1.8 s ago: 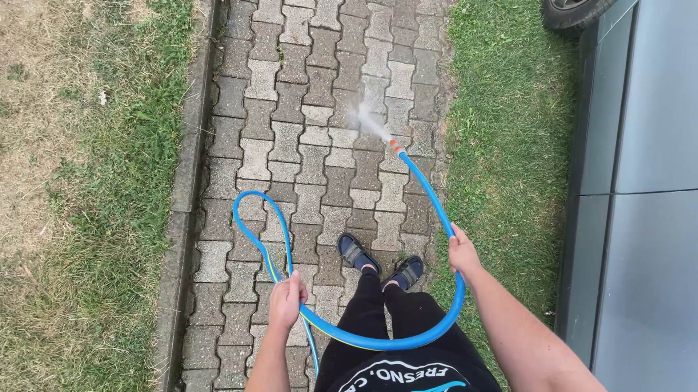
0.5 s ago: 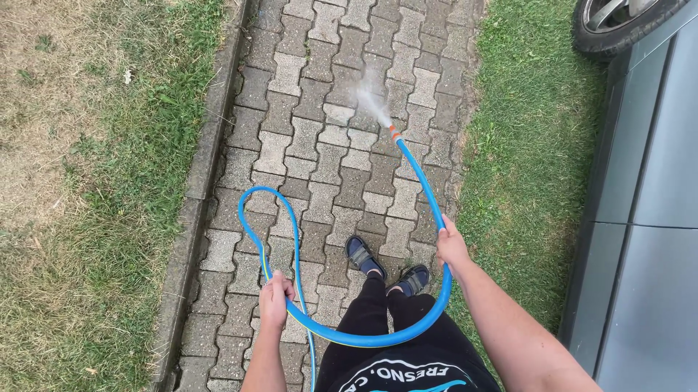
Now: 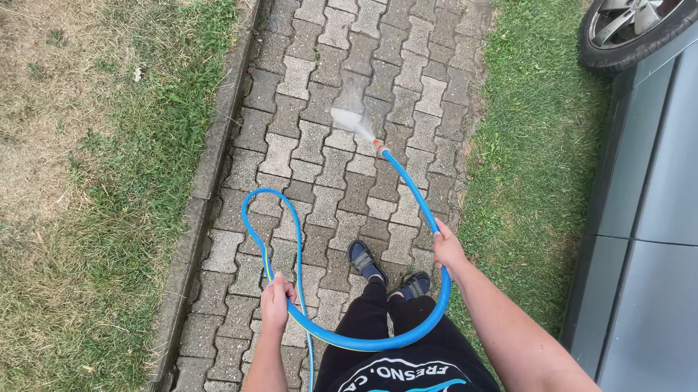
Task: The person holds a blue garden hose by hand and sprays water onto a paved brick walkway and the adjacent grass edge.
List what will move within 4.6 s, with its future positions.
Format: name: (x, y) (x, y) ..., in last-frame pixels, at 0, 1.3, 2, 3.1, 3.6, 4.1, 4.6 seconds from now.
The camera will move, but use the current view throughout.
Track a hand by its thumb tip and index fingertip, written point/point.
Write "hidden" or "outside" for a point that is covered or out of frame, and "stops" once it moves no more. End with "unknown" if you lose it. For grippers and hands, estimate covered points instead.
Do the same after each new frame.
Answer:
blue garden hose with orange nozzle: (384, 344) (397, 309) (416, 278) (405, 263) (353, 261) (314, 253) (302, 247)
left hand: (277, 274)/(289, 304) (277, 264)/(298, 291) (300, 266)/(324, 288) (288, 251)/(311, 275) (235, 249)/(261, 272) (199, 246)/(228, 267) (189, 239)/(216, 261)
right hand: (438, 234)/(437, 219) (430, 189)/(427, 175) (424, 152)/(417, 141) (407, 139)/(400, 130) (364, 137)/(361, 127) (335, 122)/(338, 111) (337, 120)/(340, 111)

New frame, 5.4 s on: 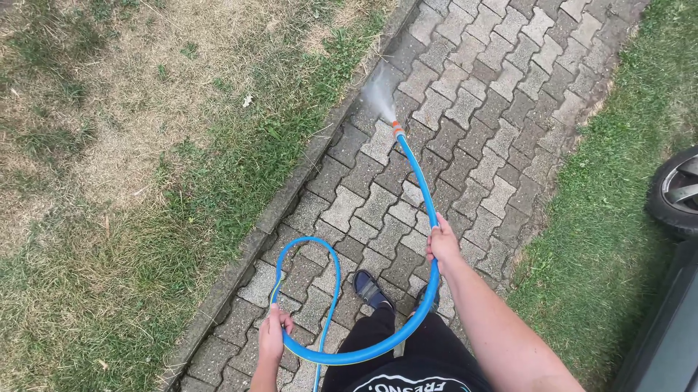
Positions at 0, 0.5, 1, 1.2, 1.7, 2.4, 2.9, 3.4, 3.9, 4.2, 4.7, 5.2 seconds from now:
blue garden hose with orange nozzle: (373, 352) (373, 353) (373, 355) (373, 356) (382, 358) (384, 357) (386, 360) (388, 366) (392, 369) (399, 371) (416, 383) outside
left hand: (271, 304)/(288, 335) (270, 306)/(287, 335) (269, 308)/(287, 337) (270, 309)/(288, 339) (278, 307)/(295, 336) (285, 303)/(299, 334) (291, 301)/(303, 333) (297, 301)/(307, 334) (306, 301)/(313, 334) (313, 299)/(320, 333) (334, 307)/(340, 340) (359, 316)/(364, 349)
right hand: (436, 228)/(440, 214) (435, 230)/(440, 215) (435, 235)/(441, 219) (438, 238)/(442, 224) (449, 251)/(453, 237) (460, 248)/(466, 236) (468, 256)/(473, 243) (471, 268)/(476, 255) (483, 271)/(488, 258) (488, 277)/(493, 264) (505, 288)/(510, 276) (534, 300)/(537, 286)

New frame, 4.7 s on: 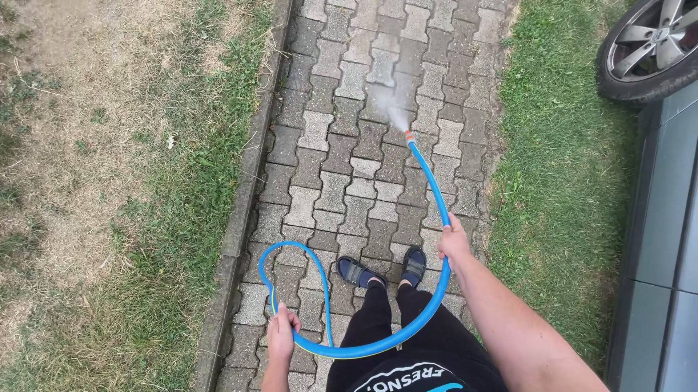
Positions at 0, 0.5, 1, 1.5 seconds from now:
blue garden hose with orange nozzle: (382, 346) (411, 346) (439, 343) (461, 322)
left hand: (281, 304)/(297, 333) (306, 304)/(322, 333) (339, 291)/(352, 322) (365, 251)/(375, 283)
right hand: (448, 226)/(451, 213) (478, 227)/(479, 213) (507, 233)/(509, 221) (541, 230)/(543, 217)

